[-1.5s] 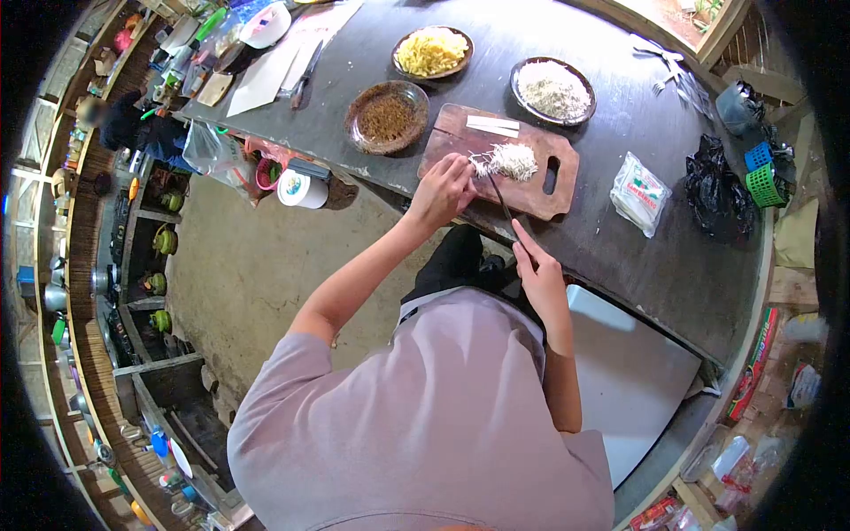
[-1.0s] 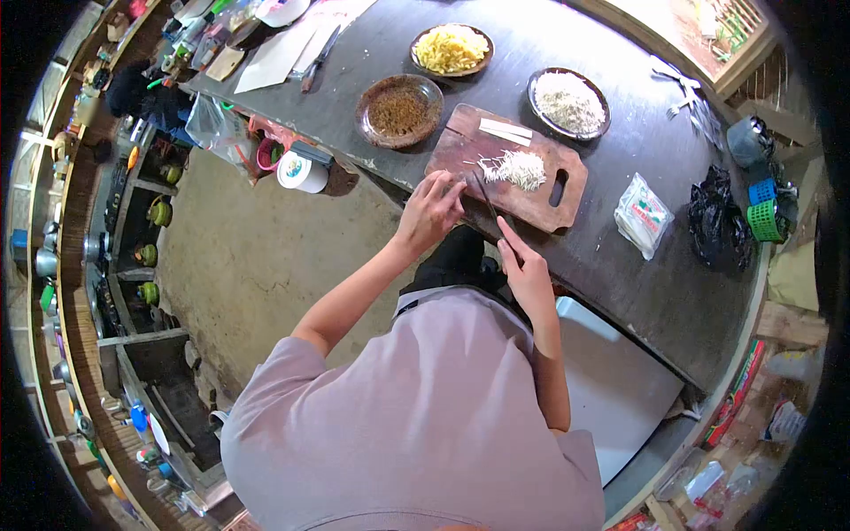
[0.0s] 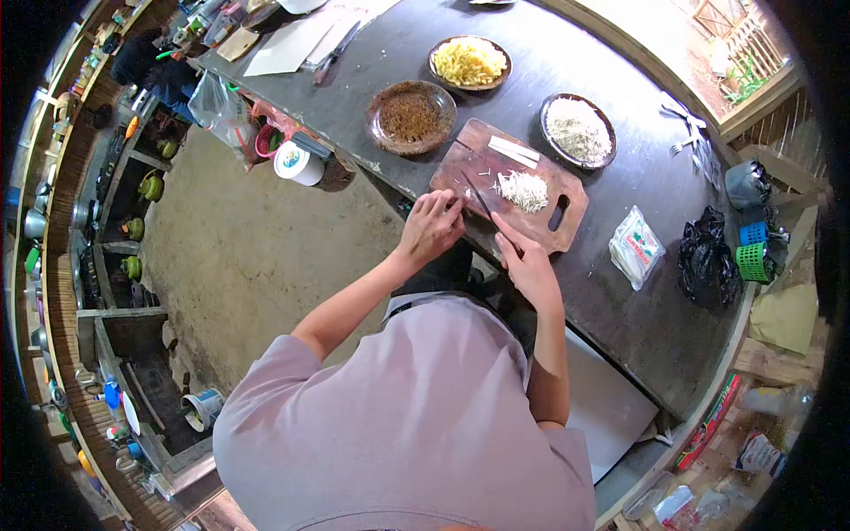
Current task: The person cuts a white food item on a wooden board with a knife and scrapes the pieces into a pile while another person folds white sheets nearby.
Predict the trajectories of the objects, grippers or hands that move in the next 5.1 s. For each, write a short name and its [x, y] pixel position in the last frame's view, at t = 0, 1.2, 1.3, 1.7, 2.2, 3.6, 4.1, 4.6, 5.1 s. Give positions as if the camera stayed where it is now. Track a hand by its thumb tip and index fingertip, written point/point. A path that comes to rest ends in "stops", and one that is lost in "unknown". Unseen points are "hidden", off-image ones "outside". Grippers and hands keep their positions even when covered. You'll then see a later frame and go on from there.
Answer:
kitchen knife with dark blade: [489, 214] [514, 224] [511, 227] [503, 231] [492, 228] [487, 222] [489, 228] [492, 234] [488, 243]
right hand: [500, 232]/[498, 211] [515, 245]/[518, 222] [511, 250]/[515, 226] [504, 253]/[507, 228] [494, 256]/[496, 229] [491, 247]/[493, 222] [494, 256]/[495, 230] [498, 262]/[500, 237] [496, 272]/[497, 248]

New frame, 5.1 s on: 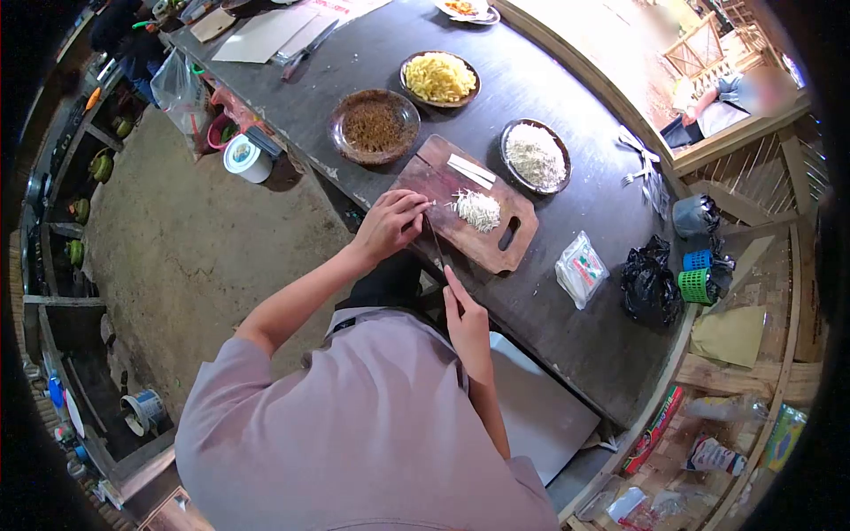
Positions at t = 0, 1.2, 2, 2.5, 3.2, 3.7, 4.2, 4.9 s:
kitchen knife with dark blade: [441, 259] [471, 240] [478, 237] [498, 223] [469, 253] [467, 259] [465, 254] [464, 251]
narrow white food strip: [469, 175] [469, 175] [474, 179] [460, 189] [438, 204] [427, 195] [424, 203] [432, 202]
left hand: [418, 215]/[424, 200] [439, 180]/[442, 168] [466, 169]/[466, 166] [461, 167]/[458, 162] [433, 211]/[440, 196] [425, 206]/[438, 196] [438, 229]/[444, 207] [439, 210]/[448, 198]
right hand: [447, 287]/[449, 264] [469, 268]/[477, 246] [474, 264]/[482, 242] [494, 243]/[507, 211] [466, 275]/[476, 251] [466, 282]/[478, 257] [458, 277]/[470, 253] [461, 277]/[472, 253]

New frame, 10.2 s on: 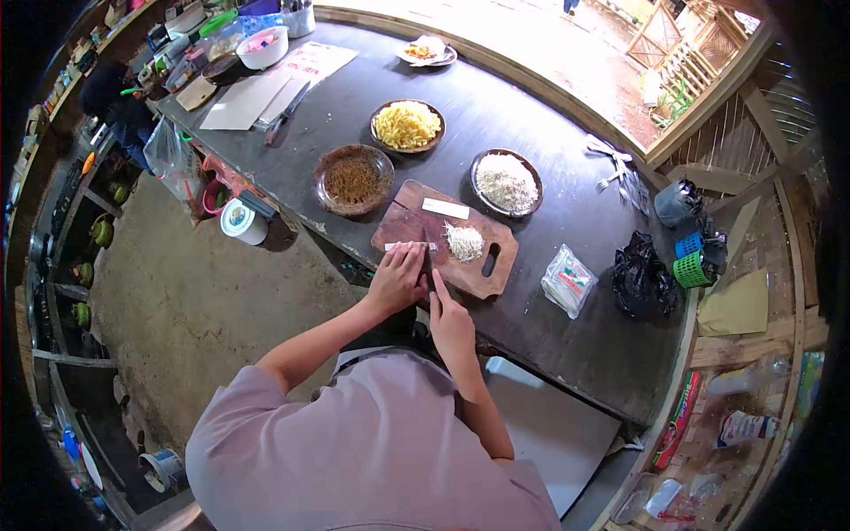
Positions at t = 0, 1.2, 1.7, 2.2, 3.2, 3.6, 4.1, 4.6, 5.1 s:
kitchen knife with dark blade: [432, 269] [434, 278] [431, 272] [430, 271] [435, 285] [435, 285] [434, 288] [429, 278] [428, 270]
right hand: [431, 293]/[436, 268] [433, 304]/[437, 277] [429, 299]/[434, 273] [430, 297]/[434, 272] [434, 312]/[438, 285] [434, 314]/[439, 286] [433, 315]/[437, 287] [429, 303]/[434, 277] [428, 296]/[432, 269]

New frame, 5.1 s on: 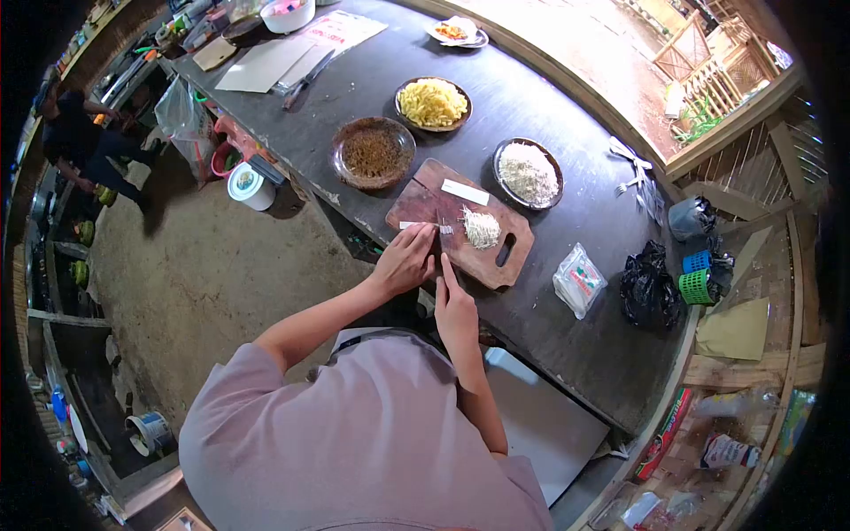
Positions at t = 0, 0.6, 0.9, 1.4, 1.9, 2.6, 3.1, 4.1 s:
kitchen knife with dark blade: [442, 254] [444, 268] [439, 255] [440, 260] [445, 274] [437, 251] [441, 264] [438, 264]
right hand: [440, 280]/[446, 253] [441, 300]/[448, 272] [436, 281]/[443, 254] [438, 289]/[444, 263] [442, 302]/[447, 275] [435, 277]/[441, 252] [438, 295]/[445, 266] [434, 293]/[441, 267]

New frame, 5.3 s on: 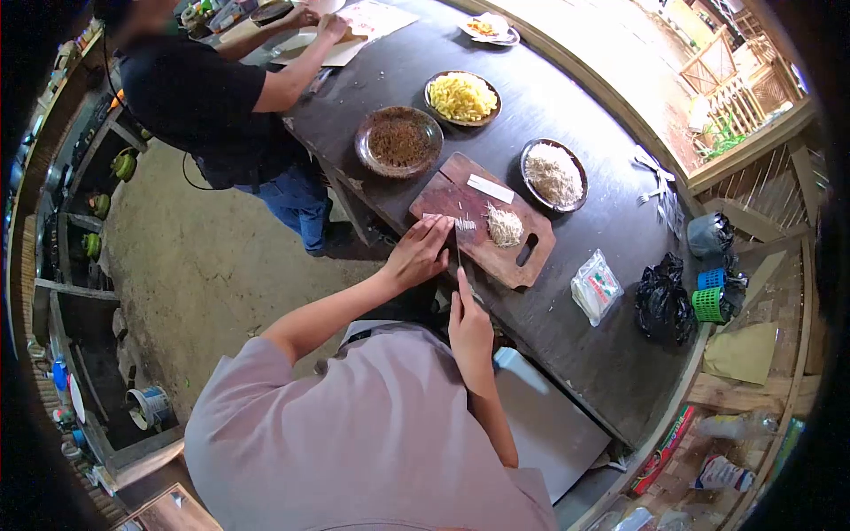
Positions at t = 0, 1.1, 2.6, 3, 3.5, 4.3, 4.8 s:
kitchen knife with dark blade: [460, 263] [457, 262] [453, 244] [451, 241] [453, 251] [449, 239] [448, 246]
right hand: [454, 292]/[461, 265] [451, 293]/[460, 266] [448, 271]/[457, 243] [447, 265]/[455, 238] [449, 281]/[457, 254] [447, 268]/[455, 242] [443, 276]/[452, 249]

